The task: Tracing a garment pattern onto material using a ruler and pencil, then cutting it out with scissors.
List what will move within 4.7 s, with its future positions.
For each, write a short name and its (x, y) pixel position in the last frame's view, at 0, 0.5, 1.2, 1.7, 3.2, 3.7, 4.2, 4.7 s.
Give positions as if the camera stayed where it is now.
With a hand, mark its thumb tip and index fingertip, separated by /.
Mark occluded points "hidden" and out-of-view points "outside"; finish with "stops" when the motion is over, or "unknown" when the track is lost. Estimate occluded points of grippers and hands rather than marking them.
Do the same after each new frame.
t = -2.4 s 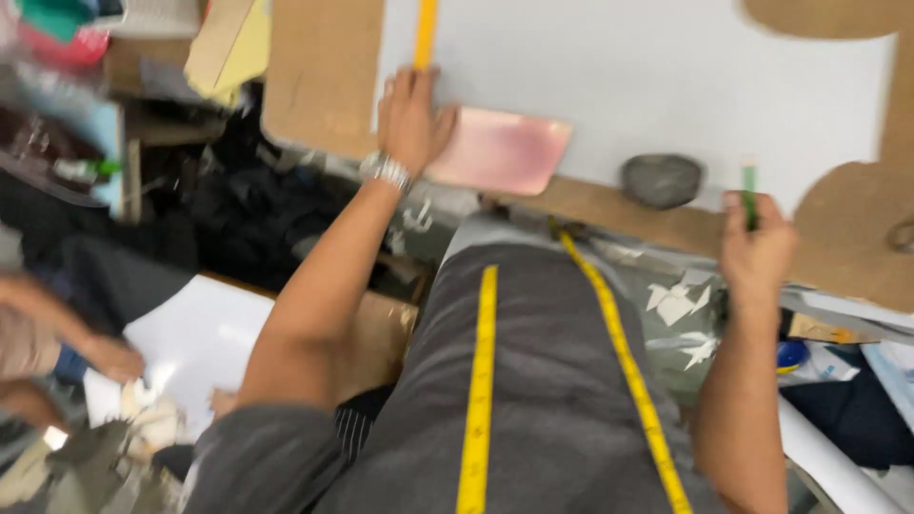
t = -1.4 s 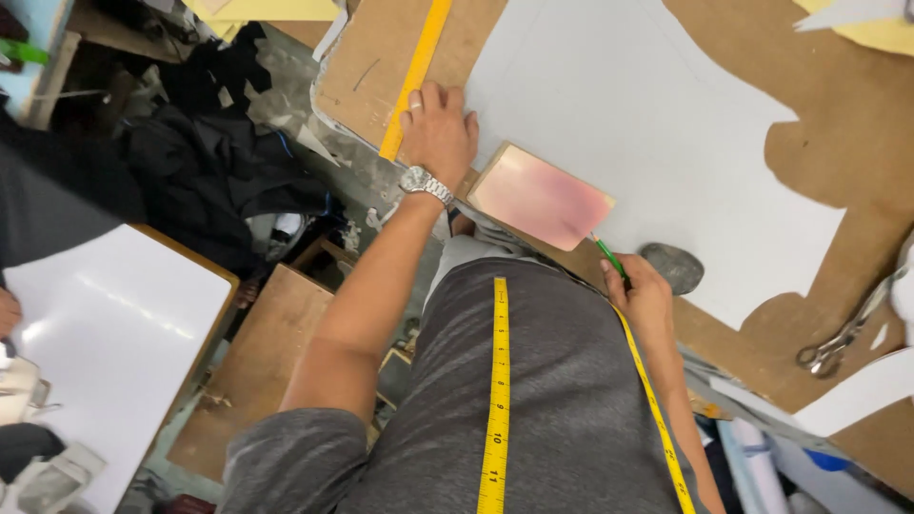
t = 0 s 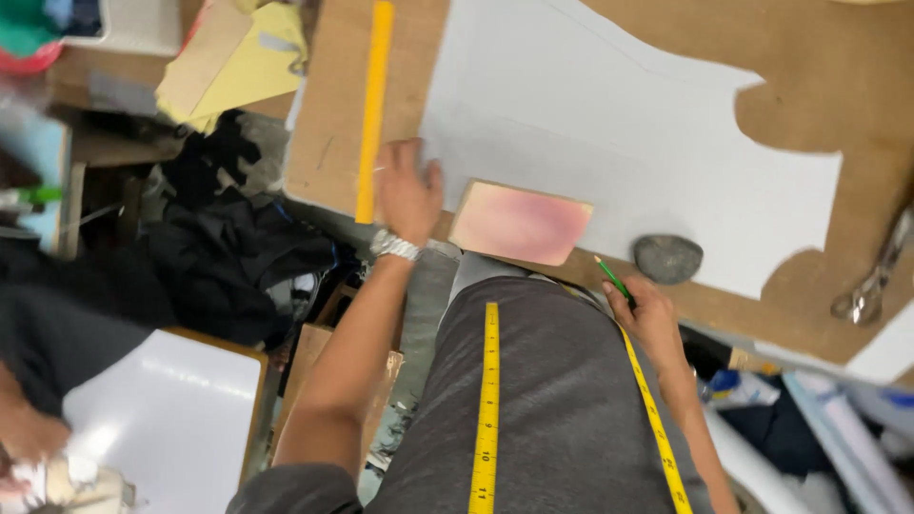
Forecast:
pink rectangular block: (521, 224) (537, 216) (634, 57) outside hidden outside stops
dark grey stone: (667, 258) (667, 258) (732, 200) hidden (909, 79) stops
green pencil: (614, 278) (673, 282) (727, 187) hidden (839, 209) (868, 199) (861, 194) (888, 222)
left hand: (433, 163)/(420, 141) (499, 257)/(545, 189) (585, 120)/(616, 16) (658, 11)/outside (769, 205)/(742, 178) (688, 195)/(690, 171) (442, 108)/(427, 93) (487, 122)/(473, 96)
right hand: (603, 284)/(612, 292) (664, 304)/(679, 290) (709, 225)/(743, 177) unknown

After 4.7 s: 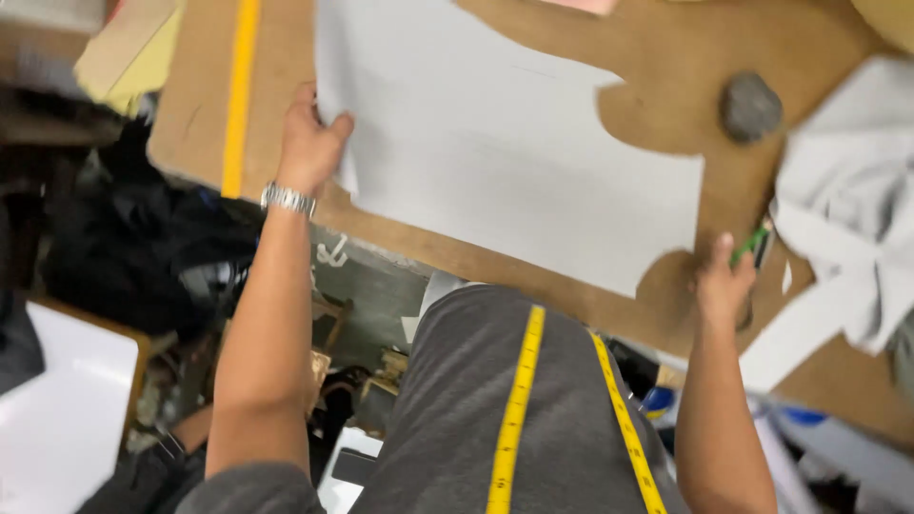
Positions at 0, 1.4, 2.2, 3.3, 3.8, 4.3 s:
yellow ruler: (240, 86) (240, 86) (240, 86) (347, 30) stops
green pencil: (748, 244) (639, 221) (650, 360) (604, 229) (592, 238) (678, 282)
cut light grey fabric panel: (500, 143) (534, 158) (591, 169) (564, 204) (543, 186) (526, 188)
left hand: (348, 118)/(336, 92) (473, 188)/(454, 154) (602, 272)/(613, 232) (383, 97)/(350, 55) (517, 200)/(509, 155) (530, 203)/(514, 180)
right hand: (727, 233)/(714, 251) (616, 238)/(625, 232) (649, 366)/(650, 363) (586, 233)/(610, 239) (581, 232)/(584, 239) (667, 275)/(656, 286)

